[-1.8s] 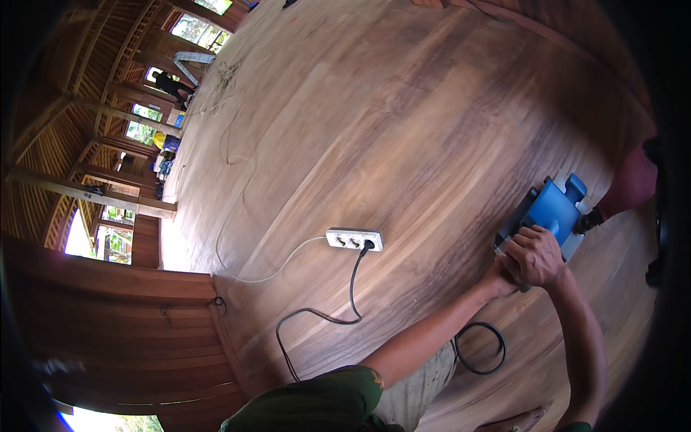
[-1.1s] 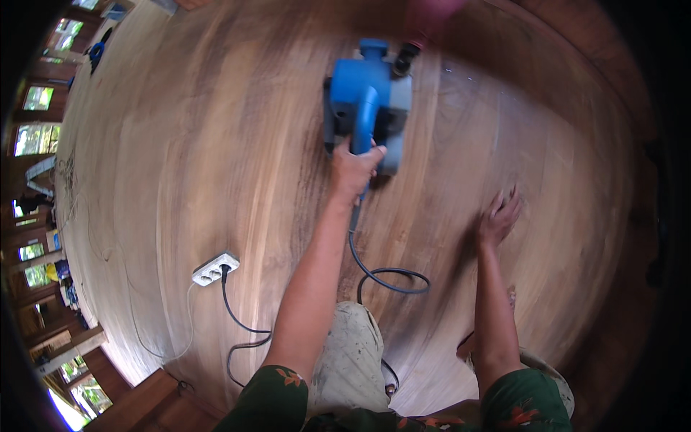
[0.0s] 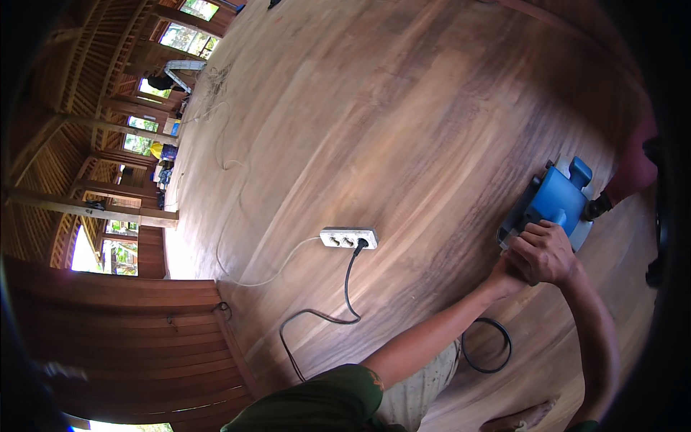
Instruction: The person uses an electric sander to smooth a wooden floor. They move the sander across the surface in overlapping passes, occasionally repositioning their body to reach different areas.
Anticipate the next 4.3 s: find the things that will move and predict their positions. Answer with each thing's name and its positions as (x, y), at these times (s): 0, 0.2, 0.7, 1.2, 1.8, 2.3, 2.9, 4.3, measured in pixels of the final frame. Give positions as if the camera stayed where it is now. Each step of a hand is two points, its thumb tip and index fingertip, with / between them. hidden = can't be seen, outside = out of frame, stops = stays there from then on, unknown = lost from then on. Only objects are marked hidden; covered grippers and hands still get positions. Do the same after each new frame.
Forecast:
blue belt sander with pink dust bag: (553, 210) (560, 196) (565, 176) (546, 160) (541, 123) (496, 212) (561, 139) (518, 177)
left hand: (536, 270)/(535, 253) (544, 261)/(543, 239) (553, 227)/(548, 209) (538, 209)/(533, 210) (535, 157)/(527, 158) (473, 261)/(464, 264) (551, 170)/(545, 169) (503, 230)/(494, 234)
right hand: (512, 256)/(519, 249) (519, 243)/(531, 238) (525, 203)/(529, 186) (594, 297)/(607, 290) (583, 317)/(595, 313) (582, 314)/(595, 310) (580, 315)/(595, 312) (580, 312)/(597, 304)

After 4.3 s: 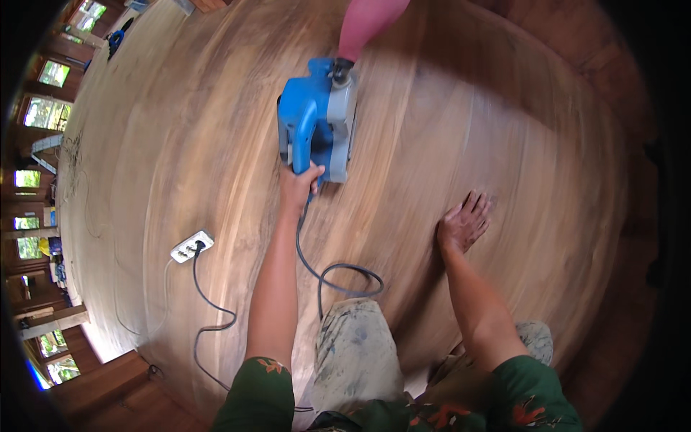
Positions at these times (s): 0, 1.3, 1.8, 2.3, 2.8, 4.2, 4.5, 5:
blue belt sander with pink dust bag: (315, 119) (319, 141) (317, 158) (316, 161) (320, 145) (330, 118) (339, 116) (366, 74)
left hand: (321, 170)/(314, 177) (335, 184)/(332, 191) (331, 196)/(329, 202) (331, 200)/(328, 205) (335, 187)/(331, 190) (327, 179)/(317, 186) (341, 193)/(329, 197) (365, 163)/(350, 171)

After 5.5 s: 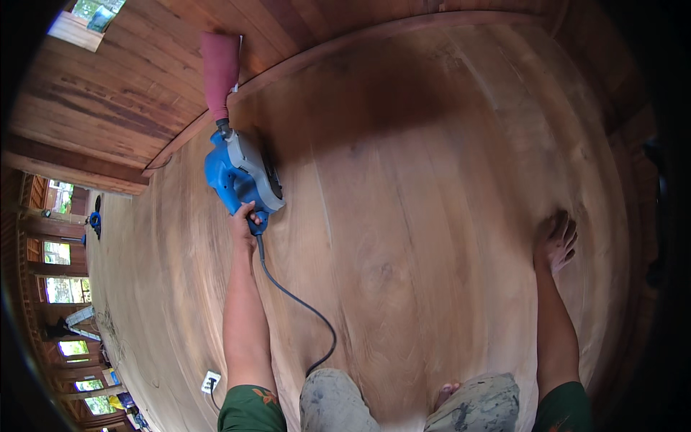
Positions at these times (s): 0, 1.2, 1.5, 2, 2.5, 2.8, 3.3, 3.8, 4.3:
blue belt sander with pink dust bag: (242, 176) (259, 175) (265, 173) (271, 176) (317, 173) (341, 155) (357, 161) (345, 212) (336, 214)
left hand: (253, 201)/(248, 207) (269, 205)/(265, 211) (276, 202)/(271, 206) (284, 213)/(280, 218) (328, 215)/(323, 218) (348, 198)/(342, 202) (372, 205)/(367, 208) (363, 256)/(356, 261) (364, 256)/(361, 251)
right hand: (549, 219)/(564, 211) (482, 276)/(502, 268) (469, 276)/(488, 269) unknown

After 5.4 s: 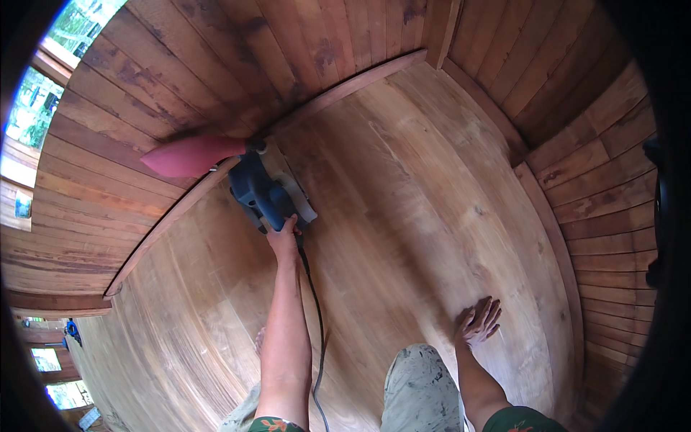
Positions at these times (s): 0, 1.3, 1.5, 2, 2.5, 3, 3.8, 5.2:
blue belt sander with pink dust bag: (268, 188) (275, 242) (262, 220) (279, 195) (290, 193) (284, 203) (293, 221) (286, 201)
left hand: (294, 215)/(292, 221) (301, 268)/(300, 274) (287, 244)/(285, 249) (300, 221)/(298, 225) (309, 219)/(307, 225) (303, 228)/(302, 234) (315, 248)/(314, 255) (305, 226)/(304, 231)

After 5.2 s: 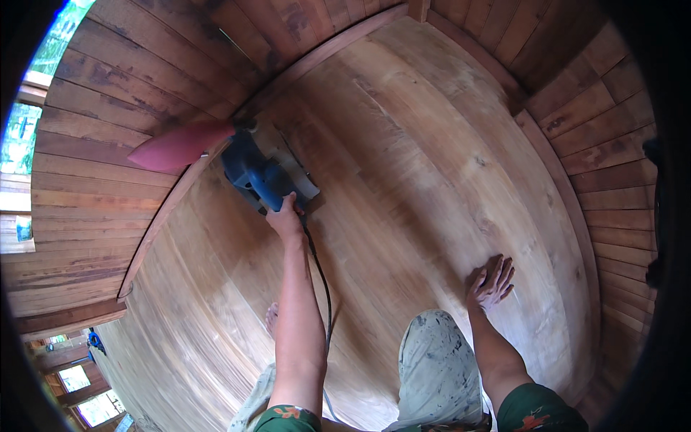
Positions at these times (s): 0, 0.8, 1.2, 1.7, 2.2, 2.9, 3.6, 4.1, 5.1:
blue belt sander with pink dust bag: (267, 170) (285, 192) (279, 224) (256, 247) (237, 259) (219, 217) (230, 195) (245, 175) (266, 155)
left hand: (291, 192)/(291, 199) (312, 222)/(313, 230) (305, 256)/(306, 263) (281, 273)/(284, 280) (263, 278)/(264, 286) (240, 237)/(240, 243) (253, 218)/(252, 223) (269, 200)/(270, 207) (285, 179)/(285, 188)

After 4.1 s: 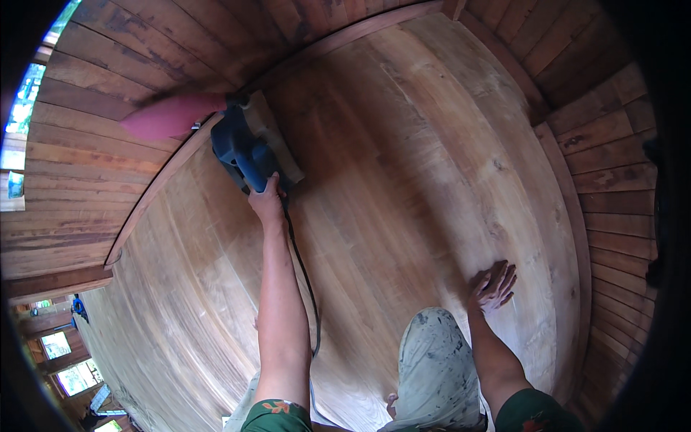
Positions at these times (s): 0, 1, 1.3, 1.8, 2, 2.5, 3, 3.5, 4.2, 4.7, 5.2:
blue belt sander with pink dust bag: (253, 144) (277, 125) (270, 129) (267, 137) (274, 151) (316, 207) (317, 204) (294, 136) (334, 119) (338, 117) (299, 131)
left hand: (275, 173)/(275, 180) (295, 153)/(294, 162) (289, 157)/(288, 164) (288, 165)/(289, 173) (297, 178)/(299, 187) (348, 248)/(348, 259) (347, 243)/(347, 253) (326, 162)/(323, 169) (377, 149)/(368, 148) (373, 148)/(363, 151) (324, 158)/(319, 164)

